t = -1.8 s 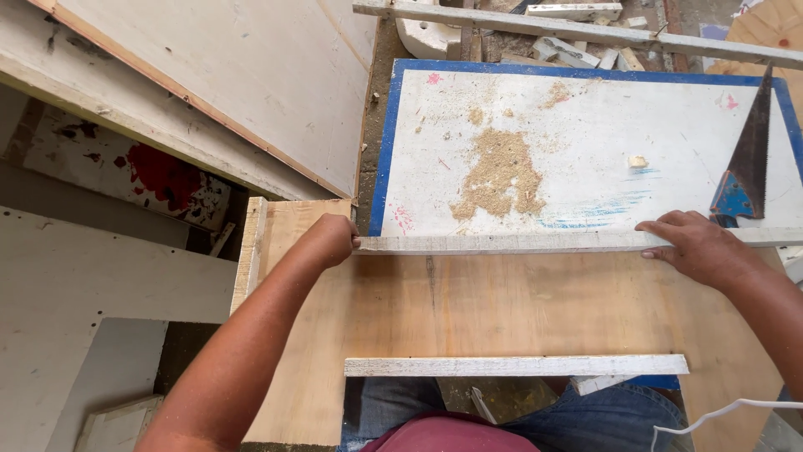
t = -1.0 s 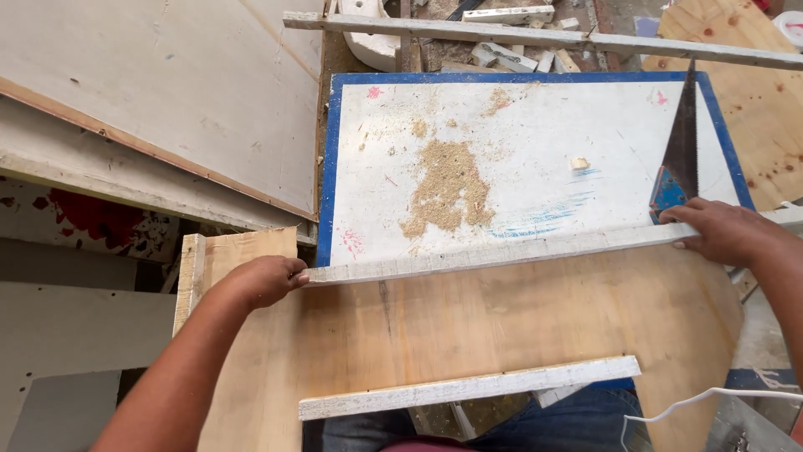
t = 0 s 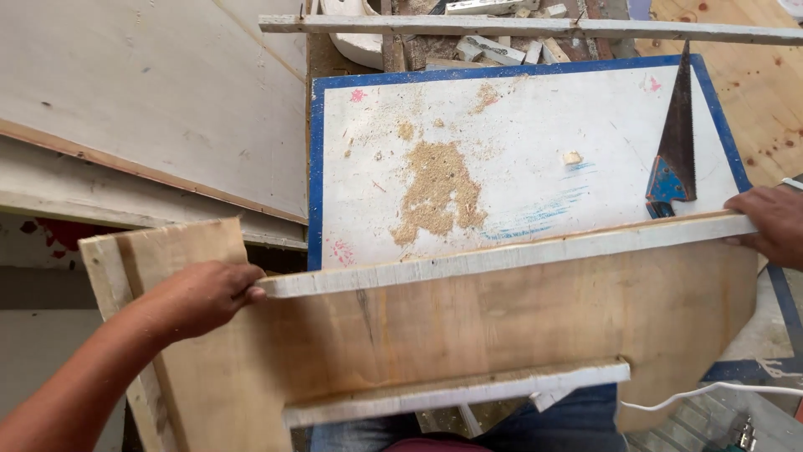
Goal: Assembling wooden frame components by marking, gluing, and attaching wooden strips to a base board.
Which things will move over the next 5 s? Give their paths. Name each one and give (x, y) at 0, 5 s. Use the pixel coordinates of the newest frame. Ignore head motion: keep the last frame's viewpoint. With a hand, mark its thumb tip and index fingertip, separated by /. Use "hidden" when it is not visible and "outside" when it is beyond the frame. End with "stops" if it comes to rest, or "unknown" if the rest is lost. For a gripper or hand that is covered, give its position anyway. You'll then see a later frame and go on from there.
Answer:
long white wooden strip: (640, 236) (661, 258)
left hand: (265, 292)/(243, 306) (358, 277)/(330, 260)
right hand: (724, 239)/(723, 212) (766, 258)/(773, 237)

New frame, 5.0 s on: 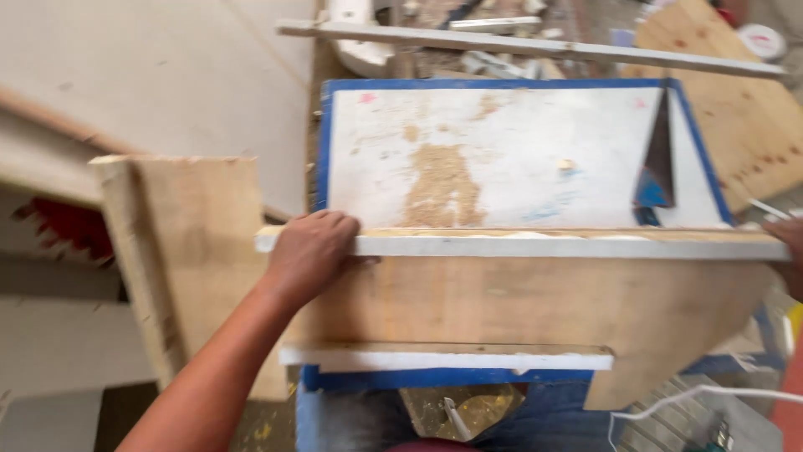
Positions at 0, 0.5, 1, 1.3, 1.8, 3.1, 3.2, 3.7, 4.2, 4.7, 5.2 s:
long white wooden strip: (652, 249) (709, 257) (718, 240) (683, 224) (641, 219) (652, 214) (660, 210) (628, 235) (432, 260) (448, 272) (451, 281)
shaped plywood board with attached strips: (433, 301) (472, 294) (471, 286) (461, 279) (448, 283) (433, 288) stops
left hand: (373, 258)/(347, 241) (356, 259)/(343, 240) (358, 257)/(339, 234) (367, 253)/(343, 234) (376, 248)/(351, 239) (375, 245)/(356, 225) (374, 243)/(351, 226) (355, 240)/(354, 198) (548, 301)/(522, 271) (529, 296)/(497, 275) (535, 296)/(500, 276)
right hand: (742, 257)/(748, 238) (797, 271)/(792, 233) (801, 254)/(782, 223) (757, 242)/(737, 217) (705, 236)/(670, 220) (730, 227)/(692, 202) (733, 222)/(706, 197) (728, 268)/(694, 226) (567, 297)/(544, 277) (542, 294)/(519, 281) (544, 290)/(511, 271)

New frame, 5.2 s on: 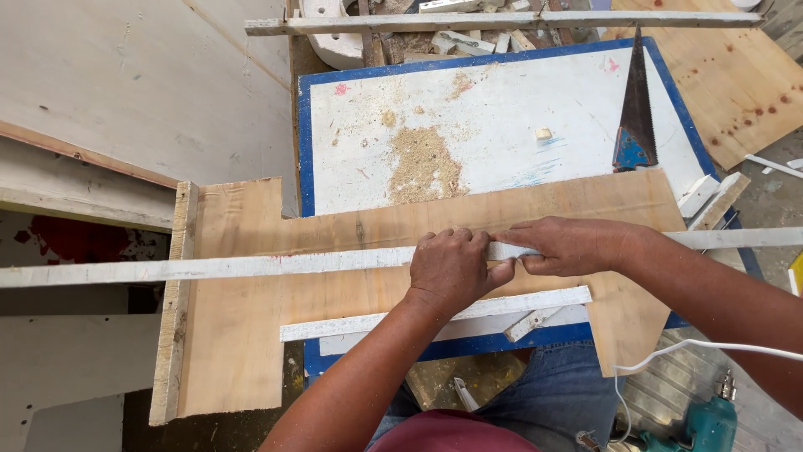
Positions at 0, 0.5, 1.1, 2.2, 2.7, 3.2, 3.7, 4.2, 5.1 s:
long white wooden strip: (433, 255) (470, 217) (464, 177) (447, 188) (475, 204) (487, 210) (480, 209) stops
shaped plywood board with attached strips: (391, 279) (391, 279) (456, 213) (396, 194) stops
hand saw with blue handle: (636, 110) (636, 110) (636, 110) (693, 120) (632, 176) (571, 232) (510, 288) (503, 271) (538, 298)
left hand: (512, 261)/(480, 246) (460, 230)/(424, 245) (418, 210)/(394, 248) (417, 202)/(407, 240) (455, 212)/(436, 236) (472, 210)/(446, 231) (466, 207)/(435, 227) (467, 207)/(435, 229) (466, 214)/(438, 230)
right hand: (522, 255)/(491, 241) (642, 244)/(654, 227) (665, 224)/(687, 205) (694, 173)/(694, 169) outside unknown

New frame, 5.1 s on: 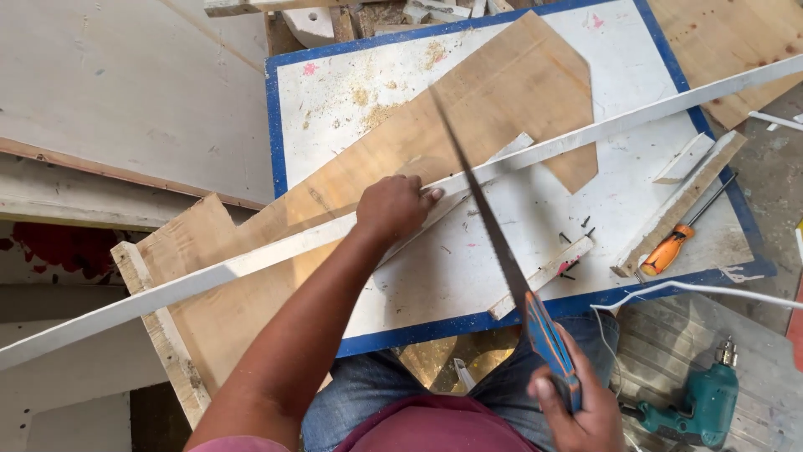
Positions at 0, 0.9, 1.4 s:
hand saw with blue handle: (512, 270) (470, 227) (492, 289)
right hand: (538, 379)/(555, 326) (494, 308)/(501, 273) (520, 373)/(533, 334)

